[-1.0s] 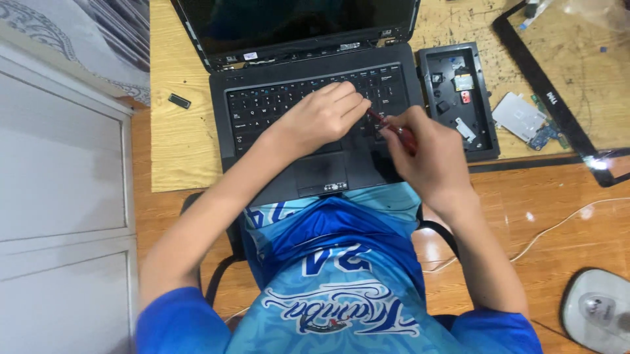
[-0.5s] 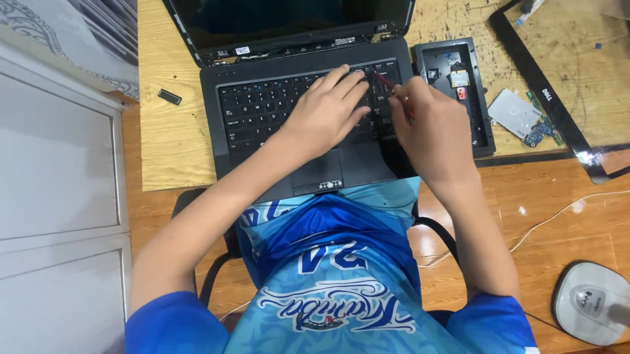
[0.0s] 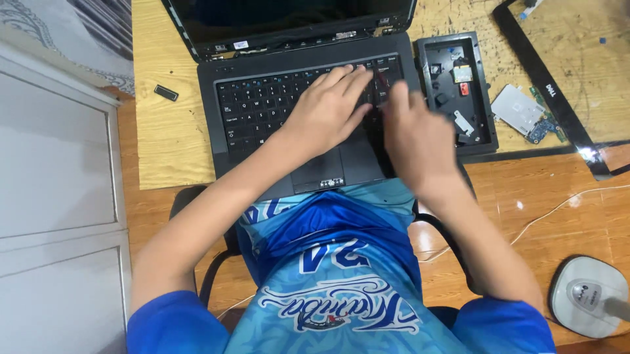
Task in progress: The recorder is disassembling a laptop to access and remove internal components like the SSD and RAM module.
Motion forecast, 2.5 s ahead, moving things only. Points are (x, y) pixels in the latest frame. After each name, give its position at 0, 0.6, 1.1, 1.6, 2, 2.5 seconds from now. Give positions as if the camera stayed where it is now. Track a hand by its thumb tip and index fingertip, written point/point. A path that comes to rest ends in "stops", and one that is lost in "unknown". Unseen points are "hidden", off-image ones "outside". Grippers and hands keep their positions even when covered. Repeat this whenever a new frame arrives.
red-handled screwdriver: (387, 90) (398, 89) (399, 103) (386, 87) (394, 82) (360, 109)
dark gray laptop keyboard frame: (303, 57) (303, 57) (303, 57) (303, 57) (301, 33) (315, 30)
left hand: (368, 109)/(370, 73) (373, 97)/(389, 72) (373, 98)/(384, 70) (378, 99)/(381, 64) (357, 85)/(351, 36) (302, 41)/(312, 45)
right hand: (384, 105)/(397, 100) (398, 104)/(408, 94) (426, 114)/(443, 63) (384, 106)/(396, 81) (388, 101)/(404, 77) (369, 119)/(370, 94)

